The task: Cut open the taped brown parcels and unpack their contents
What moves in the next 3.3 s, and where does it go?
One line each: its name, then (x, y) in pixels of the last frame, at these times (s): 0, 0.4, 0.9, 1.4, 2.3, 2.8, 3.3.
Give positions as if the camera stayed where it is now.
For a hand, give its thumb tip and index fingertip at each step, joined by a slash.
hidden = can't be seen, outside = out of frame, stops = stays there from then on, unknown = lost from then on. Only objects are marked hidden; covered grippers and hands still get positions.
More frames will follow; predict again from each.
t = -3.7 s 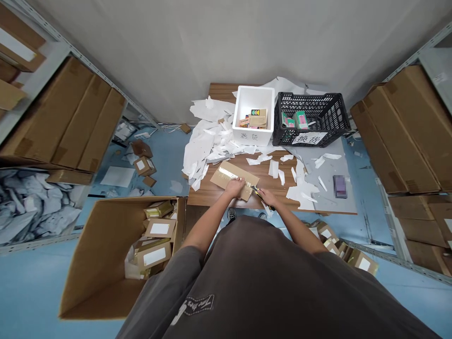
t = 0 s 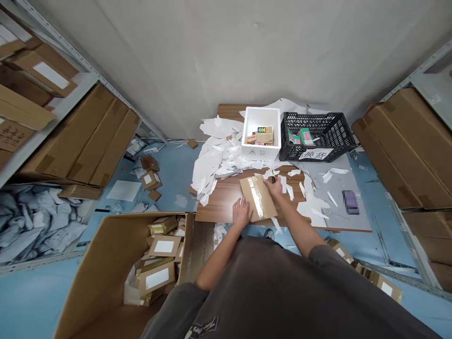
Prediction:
wide brown cardboard parcel: (258, 197) (258, 196) (252, 194) (246, 196) (245, 200) stops
yellow and black utility knife: (273, 179) (280, 206) (274, 195) (275, 194) (281, 216) (276, 208) (270, 208)
left hand: (251, 213)/(251, 202) (254, 212)/(262, 210) (253, 217)/(261, 206) (257, 218)/(260, 200) (263, 218)/(260, 198) (258, 202)/(253, 187) (255, 199)/(253, 189)
right hand: (265, 181)/(270, 180) (271, 209)/(279, 207) (265, 199)/(271, 193) (268, 192)/(271, 195) (272, 213)/(278, 219) (273, 210)/(271, 209) (270, 210)/(271, 207)

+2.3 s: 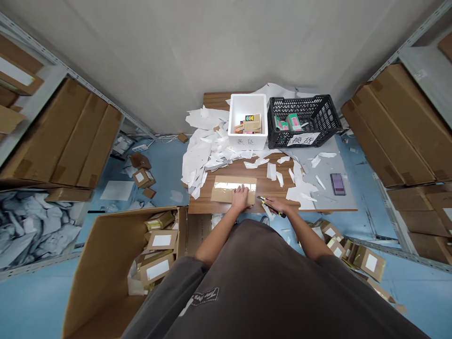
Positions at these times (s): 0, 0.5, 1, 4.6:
wide brown cardboard parcel: (234, 190) (233, 189) (234, 190) (217, 184)
yellow and black utility knife: (267, 202) (263, 196) (258, 196) (284, 196)
left hand: (252, 206)/(248, 187) (246, 191)/(241, 177) (244, 188)/(241, 178) (206, 190)/(210, 185)
right hand: (260, 200)/(266, 206) (261, 197)/(259, 197) (258, 198)/(260, 195) (233, 186)/(232, 188)

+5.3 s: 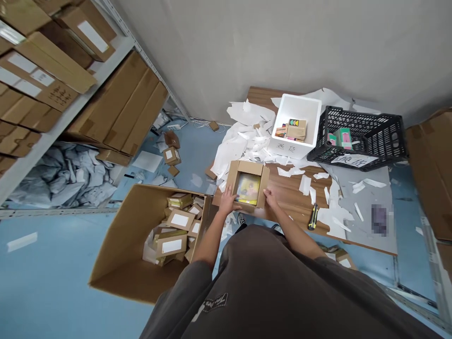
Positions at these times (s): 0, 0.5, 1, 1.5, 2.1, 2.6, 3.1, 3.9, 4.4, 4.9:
wide brown cardboard parcel: (247, 186) (245, 186) (241, 185) (242, 188) (236, 183) stops
yellow picture book: (248, 189) (248, 189) (240, 190) (237, 190) (274, 183) (292, 206) (293, 205) (291, 203) (304, 202) (312, 187)
translucent white wrapping sleeve: (248, 186) (248, 186) (240, 187) (237, 188) (275, 180) (291, 202) (297, 197) (266, 188) stops
left hand: (240, 210)/(238, 197) (239, 207)/(236, 205) (234, 208)/(232, 206) (233, 208)/(232, 206) (228, 208)/(226, 202) (277, 212)/(279, 207) (287, 199)/(287, 198) (285, 208)/(282, 203) (293, 209)/(289, 197) (308, 203)/(304, 186)

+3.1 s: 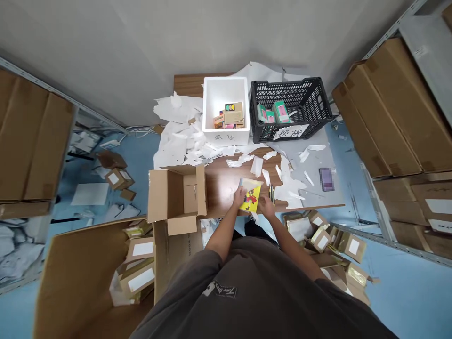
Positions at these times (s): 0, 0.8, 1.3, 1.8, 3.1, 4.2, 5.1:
yellow picture book: (249, 196) (248, 194) (251, 191) (243, 176) (240, 174) (230, 107) (231, 114)
translucent white wrapping sleeve: (251, 186) (221, 187) stops
left hand: (243, 191)/(244, 190) (243, 201)/(241, 196) (241, 205)/(240, 191) (247, 197)/(240, 180) (226, 203)/(219, 173) (213, 111)/(203, 101) (225, 171)/(213, 160)

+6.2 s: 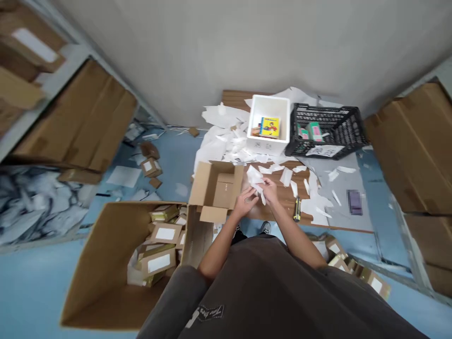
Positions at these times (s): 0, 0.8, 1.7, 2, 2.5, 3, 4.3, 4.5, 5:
wide brown cardboard parcel: (218, 188) (229, 188) (315, 190) (370, 244) (356, 286) stops
translucent white wrapping sleeve: (256, 182) (224, 182) (313, 183) (366, 236) (350, 279) stops
left hand: (256, 197)/(256, 192) (212, 211)/(213, 210) (307, 221)/(307, 221) (372, 269)/(372, 268) (396, 298)/(411, 299) (362, 259)/(373, 249) (153, 309)/(134, 309) (150, 295)/(131, 297) (164, 266)/(148, 268)
right hand: (256, 184)/(257, 180) (228, 213)/(228, 204) (332, 237)/(332, 239) (396, 301)/(396, 303) (412, 336)/(426, 334) (385, 277)/(396, 267) (155, 281)/(135, 276) (145, 272)/(125, 269) (158, 257)/(142, 257)

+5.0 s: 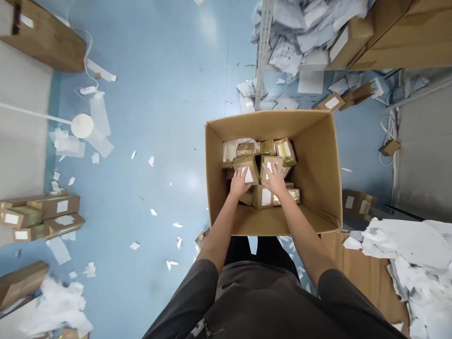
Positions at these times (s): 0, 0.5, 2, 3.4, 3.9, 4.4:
small taped brown parcel: (245, 171) (246, 171) (364, 276) (379, 327) (378, 323) (383, 331)
left hand: (250, 185)/(247, 168) (244, 176)/(242, 167) (335, 277)/(393, 287) (355, 315)/(378, 321) (359, 323)/(376, 326) outside/(420, 330)
right hand: (262, 182)/(262, 164) (249, 179)/(249, 159) (352, 293)/(387, 289) (351, 333)/outside (356, 330)/(365, 325) outside

